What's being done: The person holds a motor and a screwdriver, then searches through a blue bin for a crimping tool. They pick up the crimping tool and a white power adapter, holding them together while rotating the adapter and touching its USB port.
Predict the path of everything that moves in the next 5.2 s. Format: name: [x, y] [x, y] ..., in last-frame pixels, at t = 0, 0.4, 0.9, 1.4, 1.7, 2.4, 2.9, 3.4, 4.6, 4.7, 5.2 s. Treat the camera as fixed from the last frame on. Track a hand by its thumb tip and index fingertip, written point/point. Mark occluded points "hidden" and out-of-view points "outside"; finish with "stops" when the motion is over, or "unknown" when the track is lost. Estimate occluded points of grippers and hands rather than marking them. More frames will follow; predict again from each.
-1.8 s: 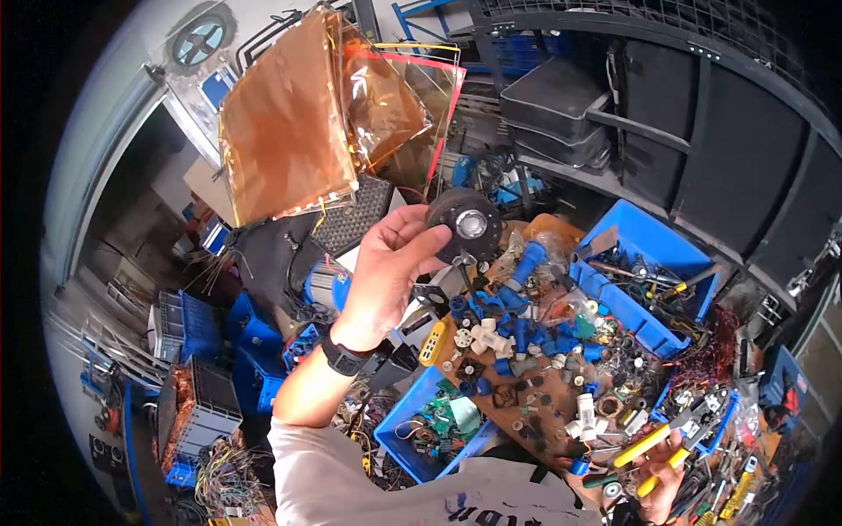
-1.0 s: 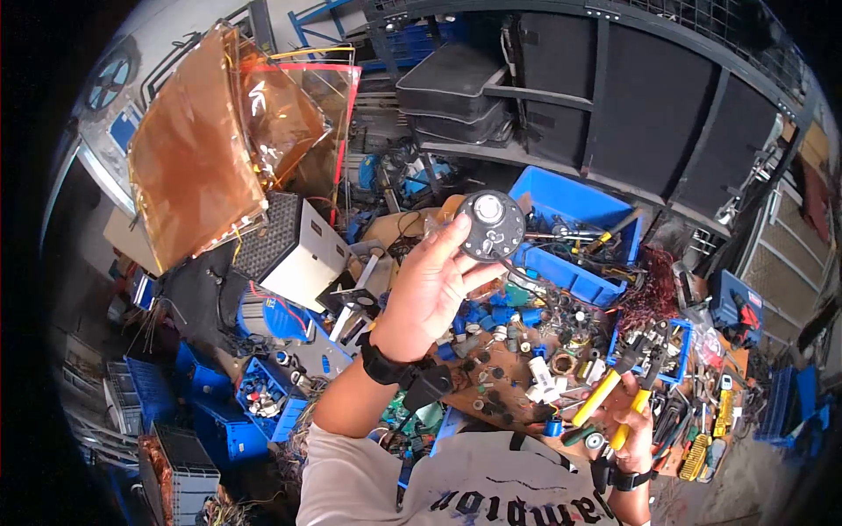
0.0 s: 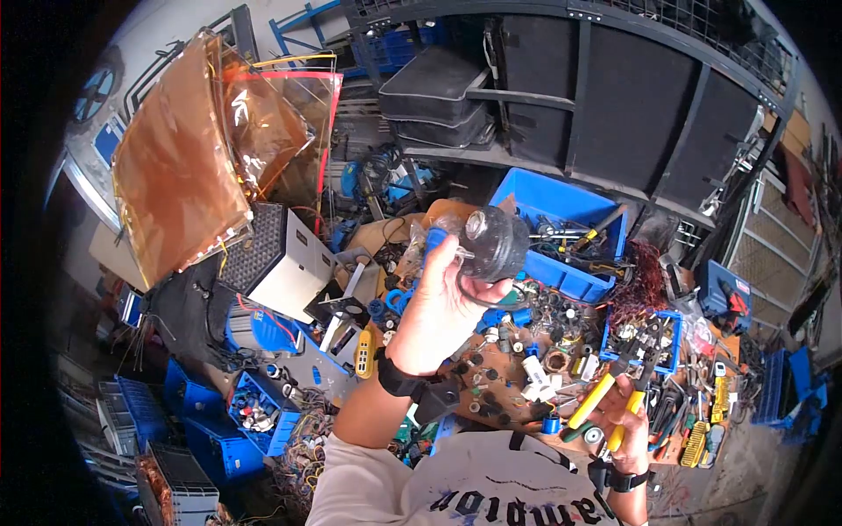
round black motor: [493, 243] [470, 258] [467, 266] [513, 228] [541, 68] [549, 215] hidden hidden hidden hidden hidden
yellow-handled crimping tool: [629, 373] [626, 376] [629, 377] [639, 385] [651, 418] [634, 445] [629, 448] [619, 435] [631, 435] [628, 435] [617, 429]
left hand: [447, 235]/[489, 232] [433, 249]/[507, 241] [447, 309]/[506, 244] [491, 215]/[520, 225] [530, 62]/[542, 69] [558, 205]/[548, 210] [551, 242]/[551, 246] [483, 361]/[486, 365] [535, 409]/[535, 414] [532, 407]/[532, 413] [514, 399]/[514, 405]
right hand: [614, 415]/[619, 371] [614, 418]/[617, 374] [615, 419]/[618, 375] [625, 422]/[629, 384] [632, 445]/[643, 415] [612, 468]/[628, 442] [610, 469]/[621, 445] [606, 455]/[606, 432] [627, 452]/[617, 435] [624, 451]/[615, 436] [614, 447]/[606, 431]

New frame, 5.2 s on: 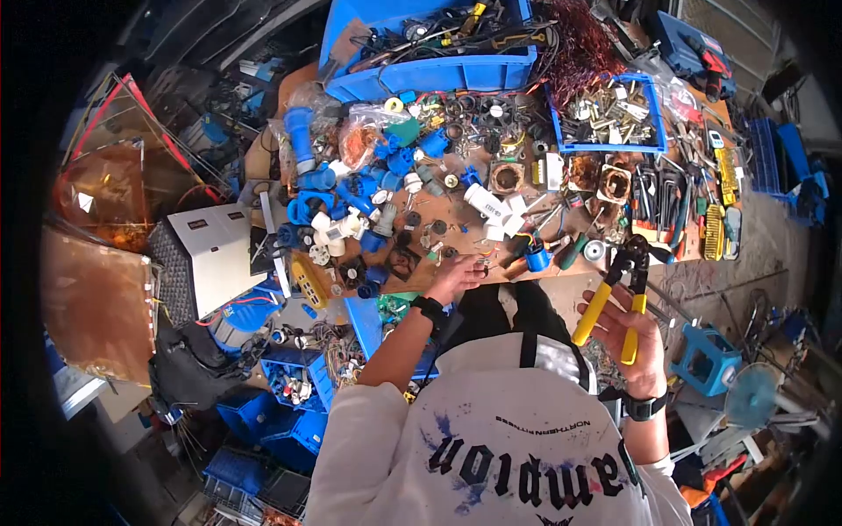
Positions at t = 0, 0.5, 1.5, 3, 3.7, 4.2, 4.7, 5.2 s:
yellow-handled crimping tool: [625, 281] [635, 285] [698, 296] [757, 300] [759, 319] [764, 324] [761, 319] [757, 312]
left hand: [474, 256]/[479, 259] [488, 261]/[490, 264] [433, 341]/[438, 339] [441, 343]/[444, 348] [438, 338]/[437, 336] [438, 344]/[436, 344] [433, 349]/[433, 347] [443, 359]/[444, 359]
right hand: [627, 314]/[608, 285] [627, 309]/[617, 284] [693, 323]/[682, 292] [753, 328]/[746, 298] [747, 348]/[751, 314] [758, 359]/[756, 310] [754, 348]/[750, 310] [750, 339]/[743, 309]

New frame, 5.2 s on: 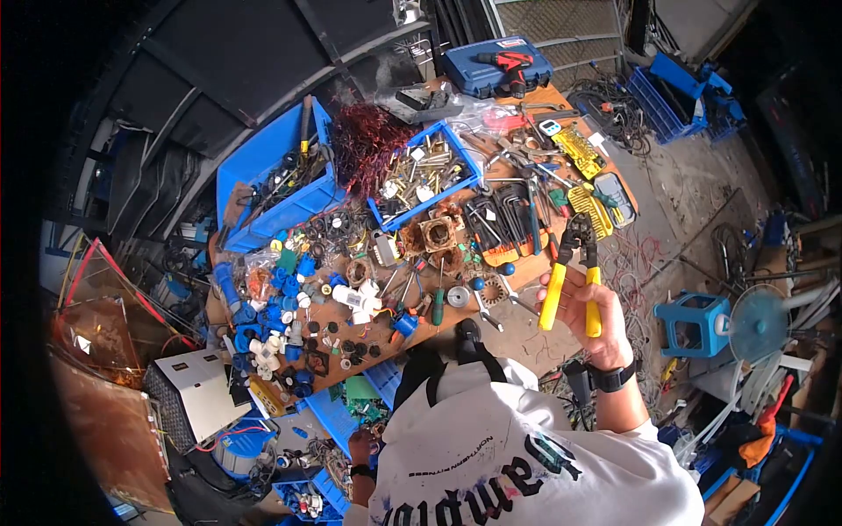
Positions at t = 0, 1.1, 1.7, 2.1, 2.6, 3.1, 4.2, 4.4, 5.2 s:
yellow-handled crimping tool: [578, 259] [637, 360] [635, 369] [640, 354] [650, 315] [620, 280] [410, 369] [415, 389] [400, 399]
white power adapter: hidden hidden hidden hidden hidden hidden [316, 322] [324, 320] [306, 307]
black USB cable: hidden hidden [488, 109] [392, 3] [135, 50] [80, 269] hidden hidden hidden
left hand: [366, 430]/[370, 430] [472, 173]/[470, 147] [481, 105]/[479, 104] outside unknown
right hand: [582, 293]/[557, 268] [629, 381]/[626, 356] [625, 393]/[627, 367] [629, 383]/[632, 350] [644, 352]/[636, 314] [620, 322]/[604, 281] [410, 416]/[412, 365] [408, 436]/[418, 383] [396, 442]/[401, 389]

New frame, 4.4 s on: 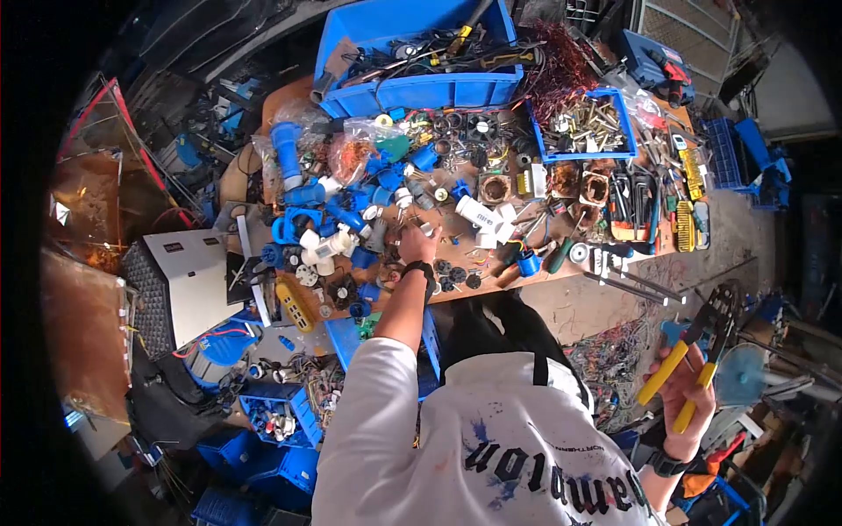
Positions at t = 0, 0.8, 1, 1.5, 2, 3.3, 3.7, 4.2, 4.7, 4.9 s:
yellow-handled crimping tool: [701, 346] [697, 354] [708, 338] [729, 323] [743, 322] [757, 322] [768, 313] [766, 305] [773, 289] [804, 281]
white power adapter: [429, 230] [447, 210] [470, 222] [549, 289] hidden [723, 340] [728, 361] [722, 369] [706, 353] [703, 356]
black USB cable: hidden hidden hidden hidden hidden [733, 289] [741, 311] [744, 317] [744, 320] [798, 245]
left hand: [438, 228]/[418, 234] [440, 210]/[447, 216] [454, 222]/[468, 224] [533, 301]/[533, 270] unknown
right hand: [693, 387]/[688, 340] [689, 393]/[686, 344] [706, 381]/[691, 329] [726, 363]/[715, 318] [739, 357]/[729, 316] [749, 362]/[748, 318] [746, 354]/[755, 299] [741, 352]/[756, 295] [753, 316]/[768, 272] [790, 296]/[794, 256]

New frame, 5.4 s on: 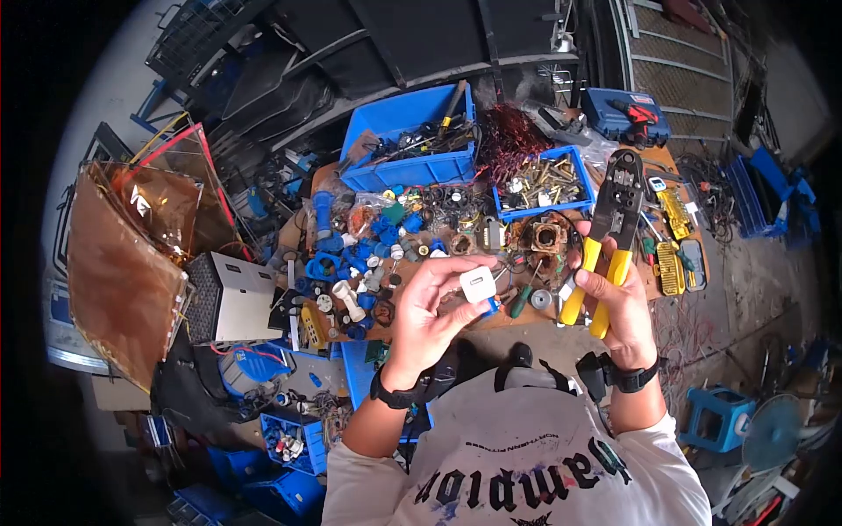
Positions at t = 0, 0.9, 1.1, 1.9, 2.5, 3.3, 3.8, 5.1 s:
yellow-handled crimping tool: [610, 237] [588, 252] [584, 254] [582, 253] [583, 253] [592, 255] [587, 257] [575, 263]
white power adapter: [478, 284] [429, 258] [430, 258] [432, 277] [434, 260] [426, 252] [420, 281] [427, 300]
black USB cable: [559, 221] [550, 254] [548, 256] [547, 262] [551, 257] [558, 267] [553, 278] [536, 291]
left hand: [485, 303]/[475, 267] [408, 260]/[437, 239] [406, 261]/[440, 239] [446, 288]/[419, 258] [434, 269]/[421, 240] [403, 259]/[436, 232] [379, 256]/[440, 274] [375, 273]/[443, 291]
right hand: [576, 273]/[583, 227] [557, 289]/[562, 246] [556, 290]/[558, 248] [554, 291]/[556, 249] [558, 290]/[559, 249] [565, 290]/[566, 250] [563, 292]/[562, 252] [556, 296]/[555, 255]

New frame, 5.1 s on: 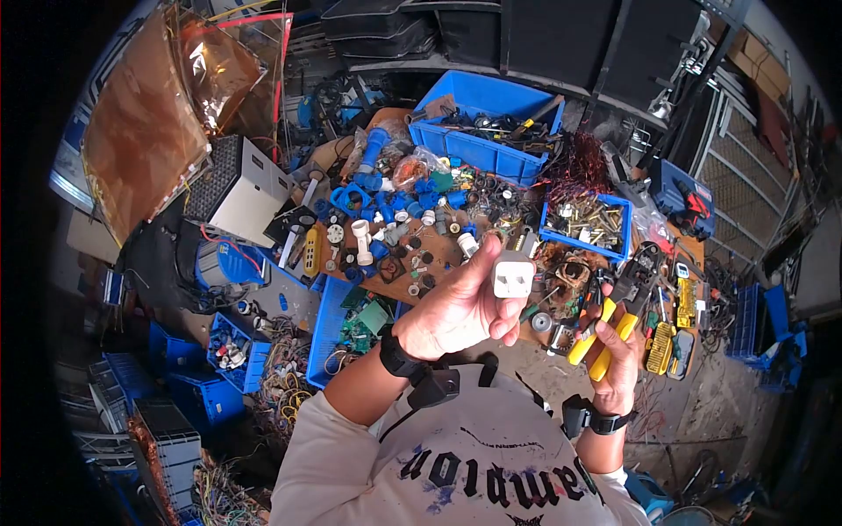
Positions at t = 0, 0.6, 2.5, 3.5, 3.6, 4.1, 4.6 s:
yellow-handled crimping tool: [624, 302] [623, 304] [623, 312] [621, 321] [621, 322] [624, 322] [629, 319]
white power adapter: [513, 276] [514, 284] [514, 296] [510, 307] [509, 306] [510, 302] [506, 312]
black USB cable: [580, 312] [579, 314] [581, 322] [579, 330] [579, 331] [588, 333] [591, 333]
left hand: [477, 227]/[527, 274] [477, 236]/[530, 278] [483, 249]/[533, 280] [479, 260]/[529, 293] [479, 261]/[528, 292] [490, 262]/[525, 292] [488, 274]/[519, 302]
right hand: [599, 324]/[607, 288] [599, 326]/[606, 290] [599, 332]/[606, 297] [597, 341]/[604, 305] [597, 342]/[604, 305] [595, 344]/[605, 308] [587, 345]/[608, 300]

